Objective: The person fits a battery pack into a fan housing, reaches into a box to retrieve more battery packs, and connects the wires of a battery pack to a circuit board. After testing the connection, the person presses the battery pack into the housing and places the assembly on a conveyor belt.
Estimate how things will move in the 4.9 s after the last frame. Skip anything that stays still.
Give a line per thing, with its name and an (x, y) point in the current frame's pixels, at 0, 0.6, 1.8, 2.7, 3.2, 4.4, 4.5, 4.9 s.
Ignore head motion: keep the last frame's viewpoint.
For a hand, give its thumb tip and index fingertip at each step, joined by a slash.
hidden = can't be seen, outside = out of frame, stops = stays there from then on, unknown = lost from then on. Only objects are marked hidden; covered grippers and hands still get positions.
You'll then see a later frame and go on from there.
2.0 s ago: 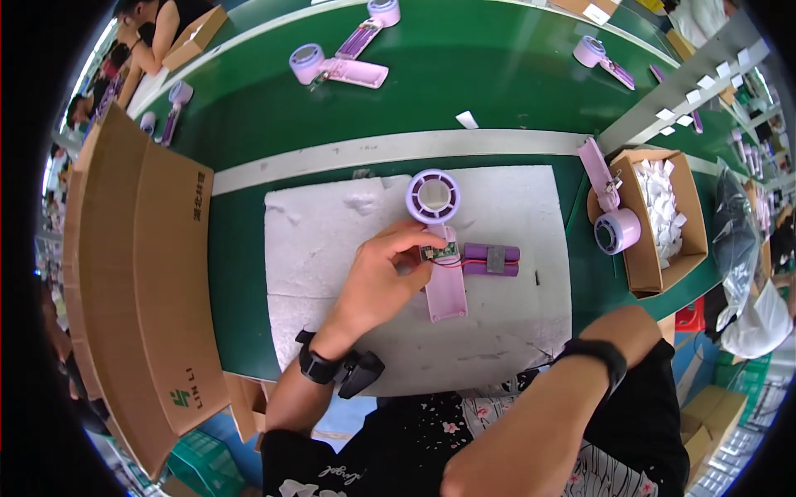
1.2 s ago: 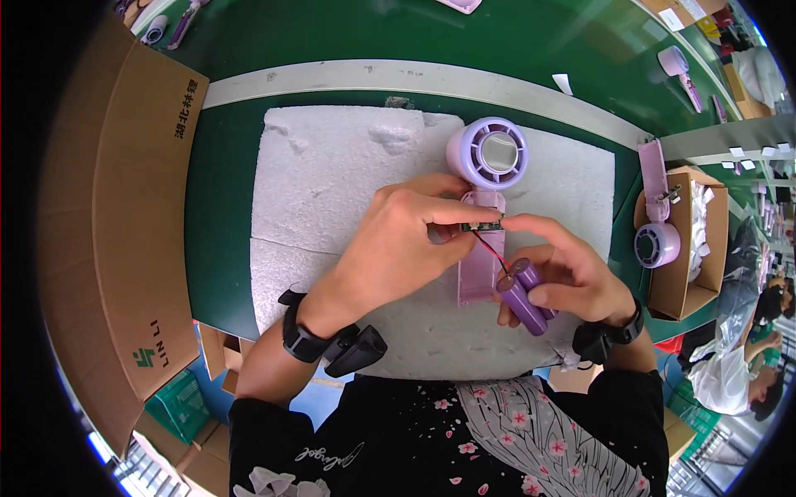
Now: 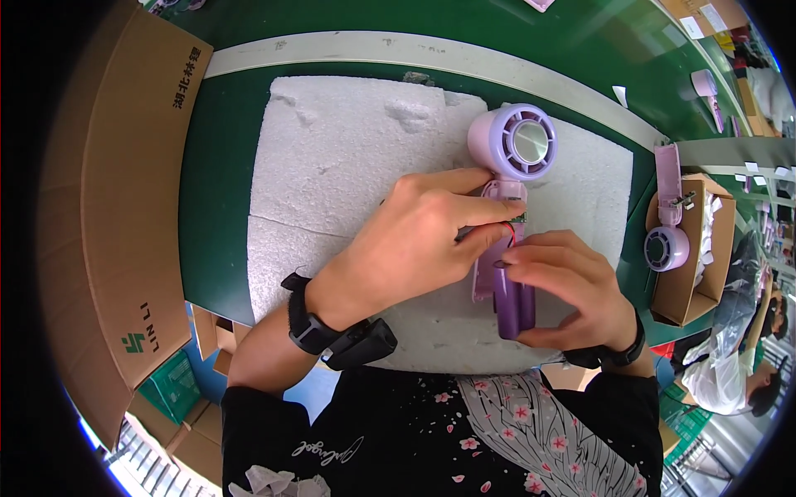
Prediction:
lilac handheld fan housing: (507, 189) (500, 195) (490, 202) (493, 194) (499, 210) (666, 13) stops
purple battery pack: (514, 296) (500, 273) (502, 264) (497, 256) (494, 271) (643, 25) stops
lilac handheld fan housing: hidden hidden hidden hidden hidden (613, 31) (608, 49) (626, 156)
left hand: (486, 231)/(512, 206) (486, 226)/(512, 202) (490, 220)/(520, 200) (491, 248)/(525, 195) (499, 258)/(526, 202) (486, 156)/(495, 117) (487, 139)/(492, 100) unknown
right hand: (522, 327)/(512, 268) (505, 317)/(507, 266) (508, 294)/(523, 272) (508, 263)/(529, 227) (510, 241)/(516, 223) (619, 67)/(634, 60) (618, 82)/(635, 75) (619, 209)/(639, 163)

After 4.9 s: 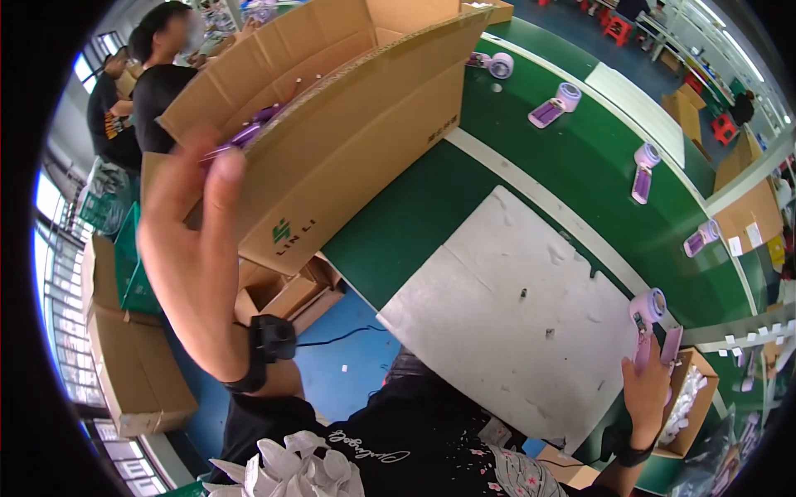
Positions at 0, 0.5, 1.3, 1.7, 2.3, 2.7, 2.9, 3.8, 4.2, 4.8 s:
lilac handheld fan housing: (645, 326) (629, 334) (625, 350) stops
bunch of purple battery packs: hidden (271, 142) (271, 142) (271, 142) (301, 150) (287, 159) (291, 157) (291, 149) stops
left hand: (231, 153)/(214, 141) (278, 178)/(266, 139) (297, 182)/(277, 123) (345, 192)/(301, 137) (281, 304)/(238, 173) (304, 206)/(257, 174) (316, 212)/(270, 156) (332, 201)/(279, 148) (331, 195)/(277, 144) (326, 208)/(283, 142)
right hand: (627, 364)/(652, 336) (612, 354)/(640, 343) (603, 329)/(609, 260) (215, 11)/(235, 20) (301, 137)/(322, 110) (285, 141)/(314, 111) (287, 146)/(313, 113) (283, 144)/(299, 119) (285, 147)/(305, 133) (269, 155)/(295, 135)

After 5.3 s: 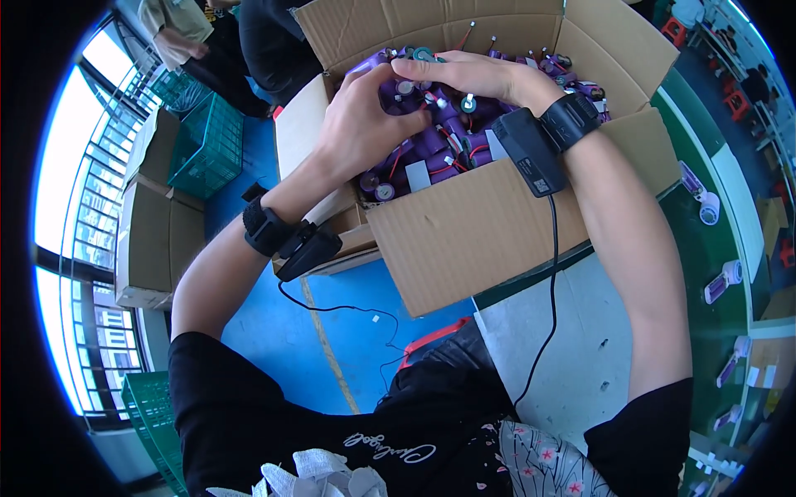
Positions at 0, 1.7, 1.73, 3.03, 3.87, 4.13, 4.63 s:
bunch of purple battery packs: (410, 89) (439, 49) (437, 48) (547, 192) (530, 208) (543, 210) (540, 203)
purple battery pack: hidden hidden hidden hidden hidden (632, 229) (598, 484)
left hand: (426, 118)/(396, 71) (453, 14)/outside (453, 7)/outside (574, 164)/(567, 151) (555, 195)/(554, 166) (563, 218)/(563, 179) (572, 314)/(604, 291)
right hand: (390, 79)/(411, 77) outside/(432, 13) outside/(432, 3) (583, 146)/(566, 159) (568, 183)/(573, 196) (622, 212)/(616, 212) (568, 462)/(615, 430)

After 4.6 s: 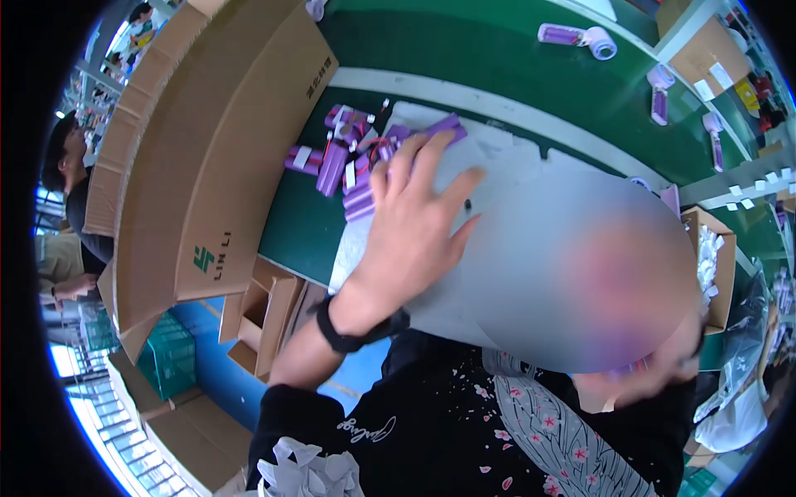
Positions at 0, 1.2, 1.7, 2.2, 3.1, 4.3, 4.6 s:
lilac handheld fan housing: hidden (615, 228) (590, 222) (595, 225) stops
purple battery pack: (628, 367) (710, 387) (619, 235) (615, 265) (612, 259) (625, 256) (625, 250)
left hand: (463, 211)/(464, 164) (595, 243)/(594, 220) (564, 242)/(571, 230) (555, 249)/(577, 236) (567, 246)/(585, 242) (588, 241)/(585, 241) (578, 247)/(585, 241)
right hand: (567, 365)/(583, 292) (702, 394)/(719, 329) (595, 236)/(614, 216) (577, 260)/(587, 245) (581, 263)/(585, 253) (593, 254)/(599, 237) (590, 257)/(594, 242)

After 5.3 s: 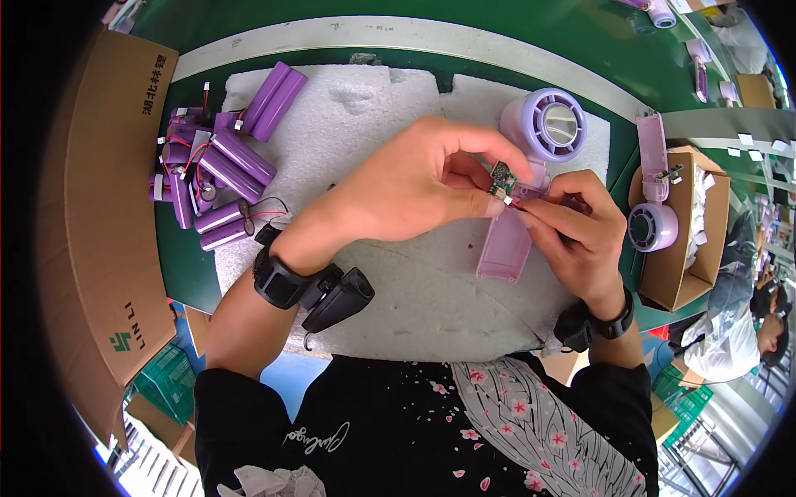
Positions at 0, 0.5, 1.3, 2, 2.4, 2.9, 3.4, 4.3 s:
purple battery pack: (571, 206) (573, 207) (569, 223) (571, 215) (569, 214) (571, 214) (574, 220) (575, 223)
left hand: (498, 215)/(524, 178) (499, 218)/(515, 177) (500, 207)/(538, 177) (503, 196)/(527, 179) (504, 196)/(526, 179) (504, 197)/(526, 183) (507, 208)/(530, 171) (512, 211)/(533, 173)
right hand: (521, 219)/(524, 201) (526, 217)/(530, 202) (529, 211)/(545, 175) (528, 204)/(544, 167) (527, 204)/(544, 166) (527, 203)/(545, 167) (539, 199)/(550, 178) (537, 211)/(545, 187)

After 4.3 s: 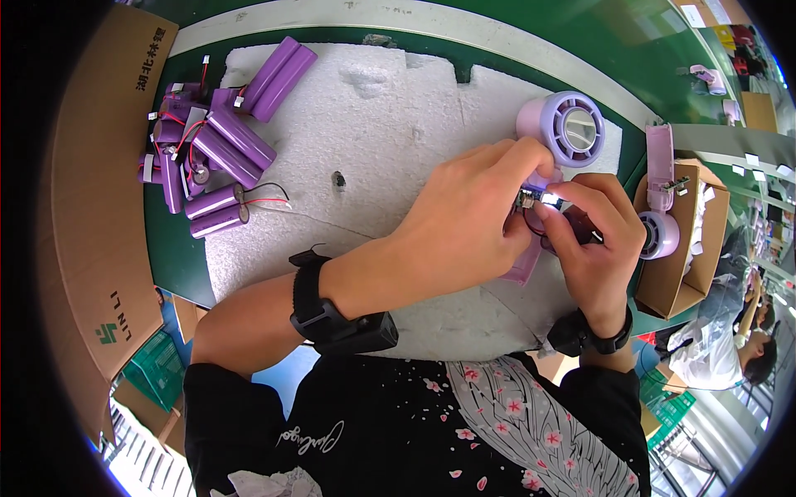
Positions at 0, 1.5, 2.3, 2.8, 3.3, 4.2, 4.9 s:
lilac handheld fan housing: (542, 185) (535, 176) (528, 169) (530, 169) (515, 161) (554, 171) (530, 167)
purple battery pack: (580, 226) (568, 247) (560, 221) (558, 227) (555, 219) (566, 228) (566, 228)
lilac handheld fan housing: hidden hidden outside outside outside outside (628, 181)
left hand: (517, 210)/(542, 173) (509, 203)/(546, 185) (499, 191)/(531, 176) (498, 190)/(533, 176) (489, 185)/(520, 170) (529, 178)/(558, 168) (505, 183)/(540, 169)
right hand: (542, 211)/(553, 188) (542, 251)/(559, 198) (568, 242)/(574, 232) (569, 237)/(574, 225) (562, 230)/(568, 220) outside (616, 223)/(642, 189)

